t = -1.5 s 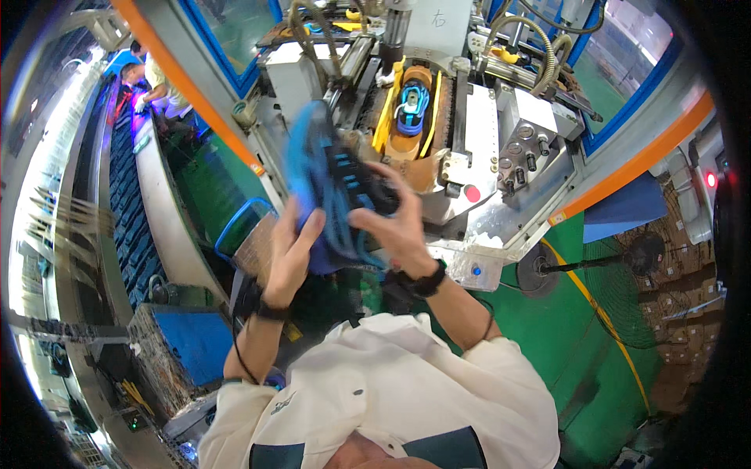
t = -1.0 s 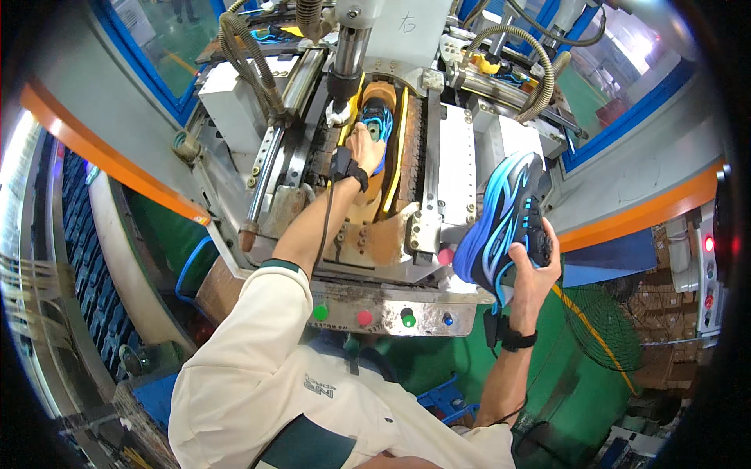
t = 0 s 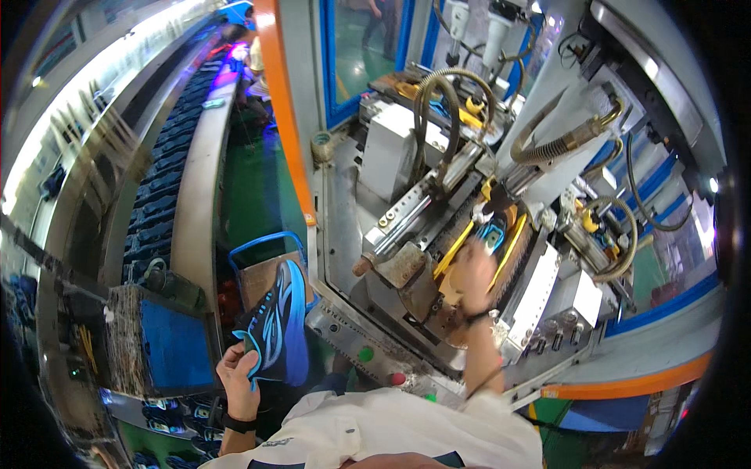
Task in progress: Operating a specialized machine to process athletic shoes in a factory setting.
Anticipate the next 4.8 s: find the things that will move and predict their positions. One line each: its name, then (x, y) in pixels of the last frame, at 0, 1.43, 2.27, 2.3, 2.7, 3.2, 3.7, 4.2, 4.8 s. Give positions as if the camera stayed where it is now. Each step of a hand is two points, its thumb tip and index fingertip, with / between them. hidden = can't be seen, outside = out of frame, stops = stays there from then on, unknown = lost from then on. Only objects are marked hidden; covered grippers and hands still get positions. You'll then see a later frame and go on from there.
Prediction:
black and blue athletic shoe: (277, 328) (165, 456) (204, 384) (208, 381) (212, 370) (225, 367) (224, 363) (233, 367) (207, 381)
white plastic heel insert: hidden (211, 466) (223, 406) (225, 404) (240, 391) (232, 391) (218, 391) (231, 405) (226, 410)
left hand: (254, 354)/(251, 345) outside/(202, 460) (215, 409)/(209, 406) (216, 404)/(210, 401) (230, 393)/(230, 383) (223, 392)/(228, 391) (229, 393)/(229, 389) (245, 405)/(239, 398) (232, 412)/(226, 375)
right hand: (462, 252)/(467, 247) (199, 427)/(199, 419) (259, 349)/(249, 339) (265, 343)/(253, 332) (272, 331)/(241, 343) (259, 345)/(243, 360) (263, 345)/(243, 353) (270, 348)/(248, 353) (243, 348)/(234, 352)

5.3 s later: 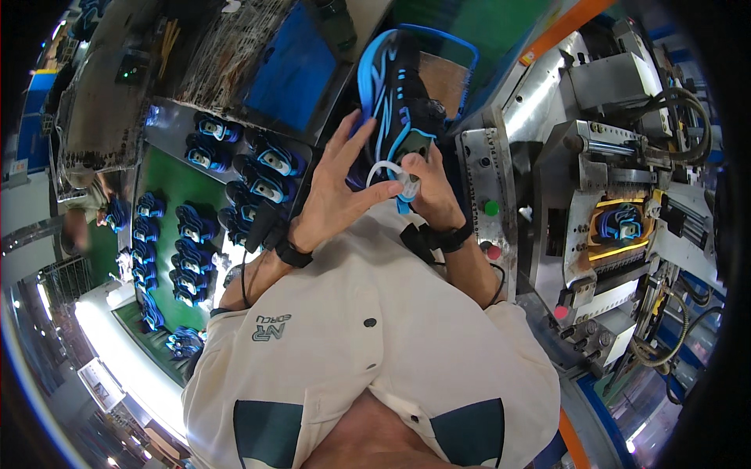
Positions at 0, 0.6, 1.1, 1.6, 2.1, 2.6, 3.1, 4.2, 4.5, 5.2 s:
black and blue athletic shoe: (397, 111) (412, 112) (416, 112) (401, 113) (412, 123) (446, 147) (239, 108) (170, 188) (160, 171) hidden
white plastic heel insert: (384, 170) (387, 172) (378, 158) (369, 145) (361, 132) hidden hidden hidden hidden hidden
left hand: (394, 188)/(365, 118) (400, 164)/(392, 162) (398, 155)/(388, 153) (401, 190)/(376, 193) (378, 95)/(370, 117) outside (305, 203)/(238, 151) (167, 186)/(171, 188) (158, 167)/(162, 175) (175, 168)/(185, 158)
right hand: (392, 163)/(393, 136) (410, 157)/(410, 149) (410, 150)/(412, 143) (402, 174)/(407, 125) (435, 164)/(416, 147) (462, 172)/(447, 160) (271, 177)/(276, 85) unknown

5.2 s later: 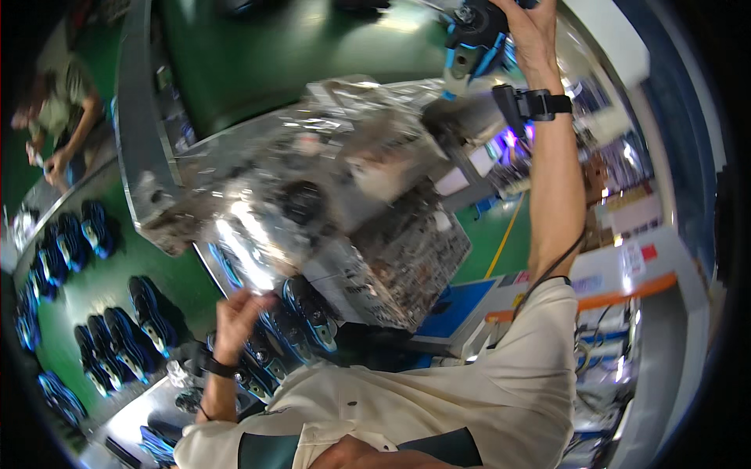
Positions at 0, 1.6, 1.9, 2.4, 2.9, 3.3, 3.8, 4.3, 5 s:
black and blue athletic shoe: hidden (516, 415) (512, 404) (480, 360) (426, 400) (247, 345) (190, 268) (188, 272) (191, 281)
black and blue athletic shoe: (479, 38) (521, 463) (518, 422) (522, 410) (523, 418) stops
black and blue athletic shoe: hidden hidden hidden hidden hidden hidden outside outside (526, 347)
left hand: (263, 297)/(266, 287) (513, 409)/(511, 407) (509, 393)/(507, 388) (480, 373)/(477, 365) (414, 412)/(406, 408) (242, 362)/(238, 361) (212, 288)/(197, 288) (209, 289)/(194, 294) (504, 338)/(509, 328)
right hand: outside outside (526, 420)/(524, 427) (520, 409)/(527, 409) (442, 387)/(445, 382) (493, 334)/(495, 330) (470, 49)/(463, 12) outside (572, 329)/(570, 310)

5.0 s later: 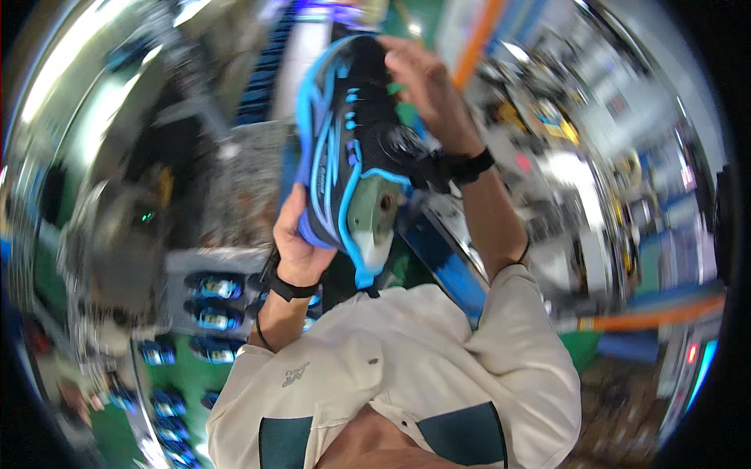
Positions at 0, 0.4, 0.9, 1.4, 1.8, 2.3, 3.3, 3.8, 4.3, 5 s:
black and blue athletic shoe: (356, 152) (555, 201) (608, 280) (597, 207) (554, 184) (563, 179) stops
black and blue athletic shoe: hidden hidden (578, 202) (559, 182) (477, 151) (421, 247) (220, 379) (215, 370) (221, 377) (221, 377)
black and blue athletic shoe: hidden hidden hidden hidden hidden hidden hidden hidden (166, 111) (581, 214)
left hand: (291, 186)/(326, 155) (545, 213)/(533, 187) (586, 212)/(575, 200) (546, 174)/(544, 177) (466, 154)/(457, 153) (403, 268)/(394, 266) (238, 377)/(236, 385) (232, 367)/(222, 379) (189, 293)/(219, 250) (547, 213)/(545, 192)
right hand: (389, 65)/(377, 51) (556, 218)/(568, 207) (611, 289)/(621, 293) (606, 197)/(613, 200) (561, 176)/(576, 179) (463, 226)/(460, 220) (49, 178)/(31, 197) unknown

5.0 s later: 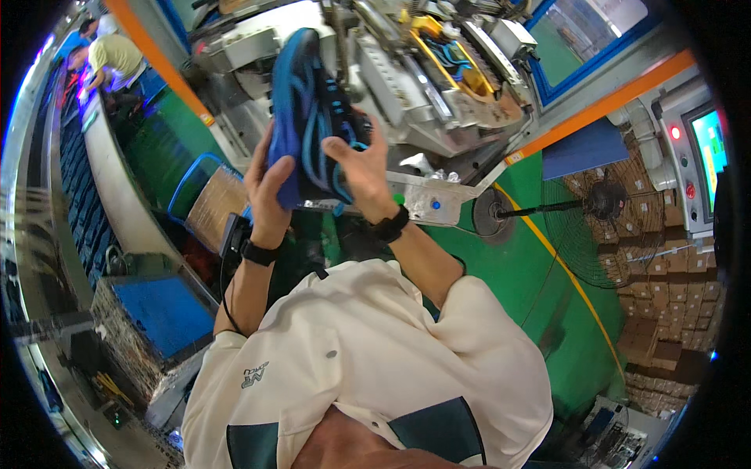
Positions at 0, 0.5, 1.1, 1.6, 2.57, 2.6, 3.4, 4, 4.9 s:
black and blue athletic shoe: (315, 121) (487, 112) (380, 42) (340, 44) hidden hidden hidden hidden hidden
black and blue athletic shoe: hidden (386, 53) (291, 92) (235, 251) (241, 407) (241, 406) (230, 405) (229, 406) (232, 392)
white plastic heel insert: hidden hidden hidden hidden (102, 332) (102, 332) (219, 410) hidden hidden
left hand: (281, 158)/(279, 123) (398, 56)/(378, 55) (258, 121)/(260, 115) (234, 281)/(231, 281) (254, 414)/(259, 415) (252, 414)/(257, 416) (242, 397)/(238, 405) (249, 399)/(242, 403) (234, 407)/(243, 394)
right hand: (322, 139)/(345, 110) (498, 133)/(518, 123) (380, 29)/(397, 27) (327, 78)/(325, 74) (106, 311)/(98, 318) (102, 322)/(94, 330) (219, 410)/(221, 404) (239, 410)/(235, 402) (228, 381)/(236, 364)

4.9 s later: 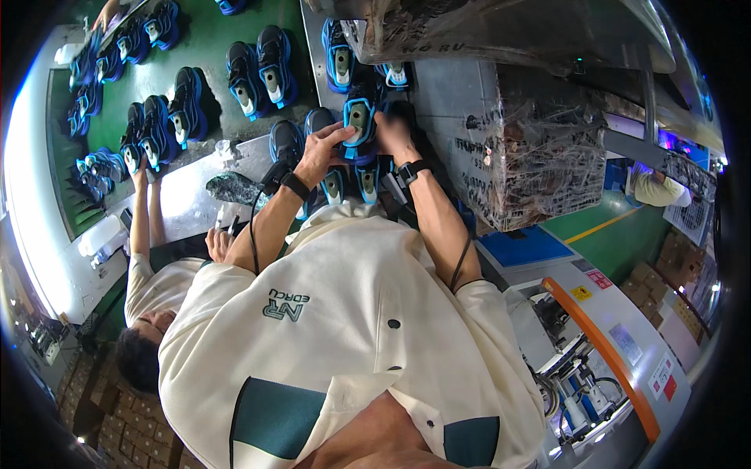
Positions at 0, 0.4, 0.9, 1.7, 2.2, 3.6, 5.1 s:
black and blue athletic shoe: (361, 115) (356, 113) (304, 85) outside stops
black and blue athletic shoe: hidden hidden hidden hidden hidden (427, 429) (488, 391)
black and blue athletic shoe: hidden hidden hidden hidden hidden (486, 381) (384, 252)
left hand: (349, 127)/(347, 125) (357, 116)/(347, 111) (282, 110)/(286, 103) (281, 0)/outside (448, 204)/(465, 187) (482, 382)/(489, 375) (348, 262)/(349, 254)
right hand: (374, 113)/(380, 126) (363, 129)/(370, 124) (612, 206)/(597, 129) unknown

